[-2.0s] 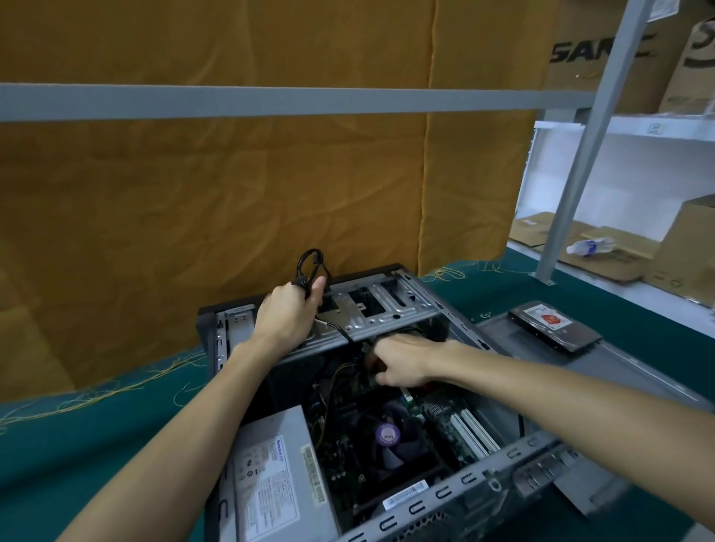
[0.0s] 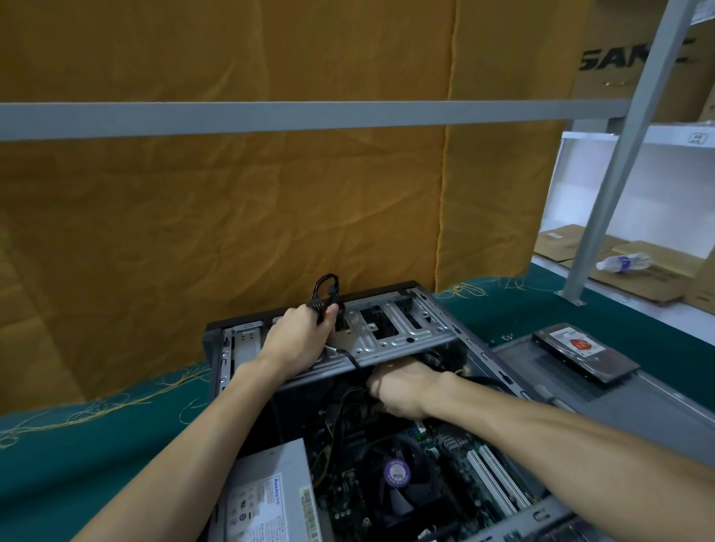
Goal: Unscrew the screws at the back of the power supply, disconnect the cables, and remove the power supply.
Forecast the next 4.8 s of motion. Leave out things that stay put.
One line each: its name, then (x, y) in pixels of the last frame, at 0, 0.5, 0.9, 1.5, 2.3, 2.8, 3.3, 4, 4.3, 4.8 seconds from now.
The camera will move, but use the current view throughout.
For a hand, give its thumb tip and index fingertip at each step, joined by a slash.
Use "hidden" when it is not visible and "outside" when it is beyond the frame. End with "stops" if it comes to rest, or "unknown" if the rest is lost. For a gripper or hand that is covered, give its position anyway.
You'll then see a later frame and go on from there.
black drive cable bundle: (324, 300) (324, 299) (323, 300) (322, 300) (321, 300) (322, 300) (320, 297) (352, 228) (348, 236) (423, 267)
left hand: (334, 301)/(324, 337) (335, 301)/(322, 336) (333, 301)/(321, 336) (332, 302)/(320, 337) (333, 302)/(320, 337) (332, 302)/(324, 337) (329, 299)/(324, 325) (356, 214)/(379, 246) (362, 232)/(365, 273) (392, 231)/(386, 296)
right hand: (382, 395)/(381, 390) (387, 394)/(384, 391) (392, 395)/(389, 394) (398, 397)/(394, 402) (399, 400)/(391, 406) (386, 401)/(384, 399) (386, 401)/(390, 401) (400, 316)/(391, 331) (393, 317)/(391, 359) (471, 236)/(502, 306)

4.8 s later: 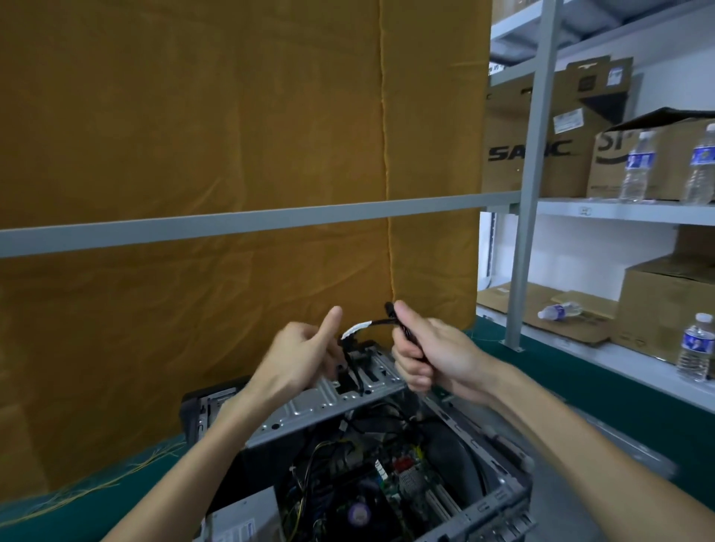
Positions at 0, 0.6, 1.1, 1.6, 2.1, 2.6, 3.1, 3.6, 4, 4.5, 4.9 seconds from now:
black drive cable bundle: (363, 329) (375, 316) (375, 317) (318, 309) (355, 347) (325, 323) (366, 375) (353, 350) (347, 363) (380, 380) (391, 397)
left hand: (339, 303)/(340, 354) (388, 301)/(387, 318) (386, 321)/(384, 326) (325, 299)/(333, 309) (362, 335)/(368, 367) (305, 302)/(319, 312) (397, 396)/(383, 403) (354, 323)/(371, 365) (340, 332)/(364, 337) (377, 355)/(378, 348) (391, 368)/(377, 383)
right hand: (392, 304)/(419, 353) (382, 293)/(366, 326) (377, 283)/(381, 306) (372, 345)/(375, 370) (362, 329)/(373, 340) (349, 385)/(367, 415) (378, 354)/(375, 350) (385, 342)/(375, 337) (334, 384)/(338, 347) (367, 393)/(363, 394) (381, 420)/(377, 389)

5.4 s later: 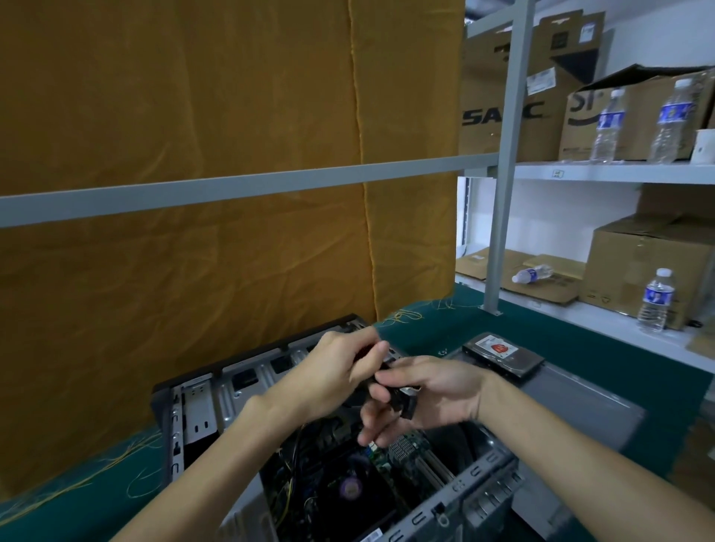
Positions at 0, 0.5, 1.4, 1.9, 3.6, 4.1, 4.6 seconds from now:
black drive cable bundle: (393, 391) (363, 383) (494, 334) (489, 330) (495, 343) stops
left hand: (387, 338)/(379, 367) (363, 359)/(356, 394) (359, 353)/(356, 345) (359, 352)/(357, 346) (279, 403)/(286, 395) (279, 405)/(287, 397) (282, 402)/(284, 378)
right hand: (369, 376)/(380, 397) (364, 387)/(364, 368) (491, 338)/(506, 336) (498, 333)/(501, 334) (331, 432)/(340, 418) unknown

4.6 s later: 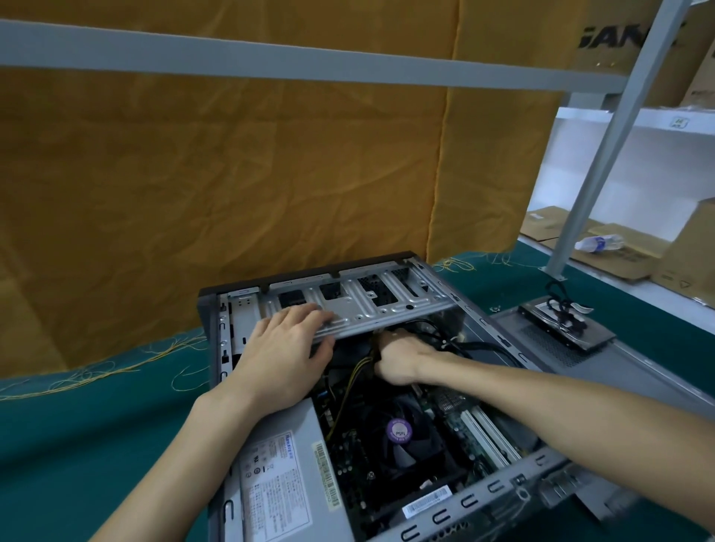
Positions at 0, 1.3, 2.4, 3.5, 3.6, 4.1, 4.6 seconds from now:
yellow and black power cable with white connector: (355, 374) (352, 371) (349, 428) (368, 408) stops
left hand: (333, 331)/(336, 306) (332, 338)/(336, 306) (379, 357)/(385, 363) (387, 354)/(402, 339) (388, 350)/(404, 339) (385, 350)/(379, 341) (387, 354)/(373, 348)
right hand: (381, 361)/(384, 351) (372, 361)/(383, 352) (390, 354)/(408, 362) (436, 286)/(439, 279) stops

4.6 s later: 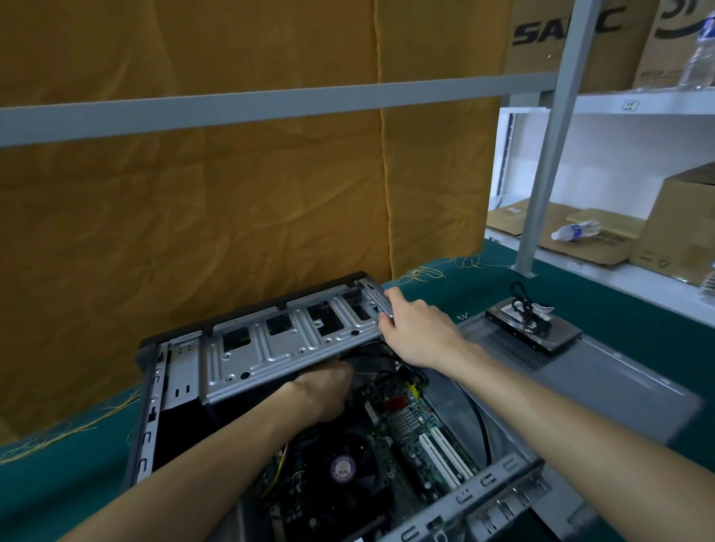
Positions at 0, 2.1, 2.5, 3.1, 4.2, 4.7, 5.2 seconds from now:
yellow and black power cable with white connector: (283, 458) (249, 347) stops
left hand: (344, 382)/(331, 376) (274, 337)/(263, 341) stops
right hand: (382, 309)/(388, 299) (323, 409)/(327, 392) unknown

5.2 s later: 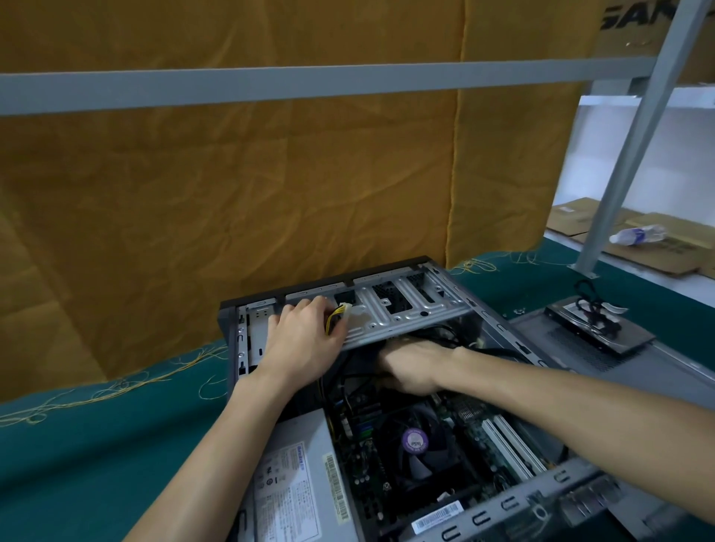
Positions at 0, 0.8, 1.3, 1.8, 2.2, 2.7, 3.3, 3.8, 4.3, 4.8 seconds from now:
gray power supply unit: (298, 481) (298, 481) (298, 481) (311, 496) (312, 504) (312, 510) (313, 512) (309, 506) (315, 478) (338, 442)
yellow and black power cable with white connector: (334, 316) (291, 377) outside stops
left hand: (347, 311)/(334, 313) (309, 362)/(314, 341) (287, 517)/(279, 428) outside/(284, 502) outside/(281, 512) outside/(279, 516) outside/(277, 522) outside/(276, 529) outside/(272, 520) (209, 508)/(235, 495)
right hand: (384, 377)/(387, 370) (328, 347)/(334, 356) (284, 453)/(299, 393) (251, 426)/(332, 386) (254, 419)/(294, 449) (272, 398)/(309, 449) (273, 398)/(307, 452) (275, 397)/(305, 442) (276, 381)/(295, 402) (309, 369)/(346, 411)

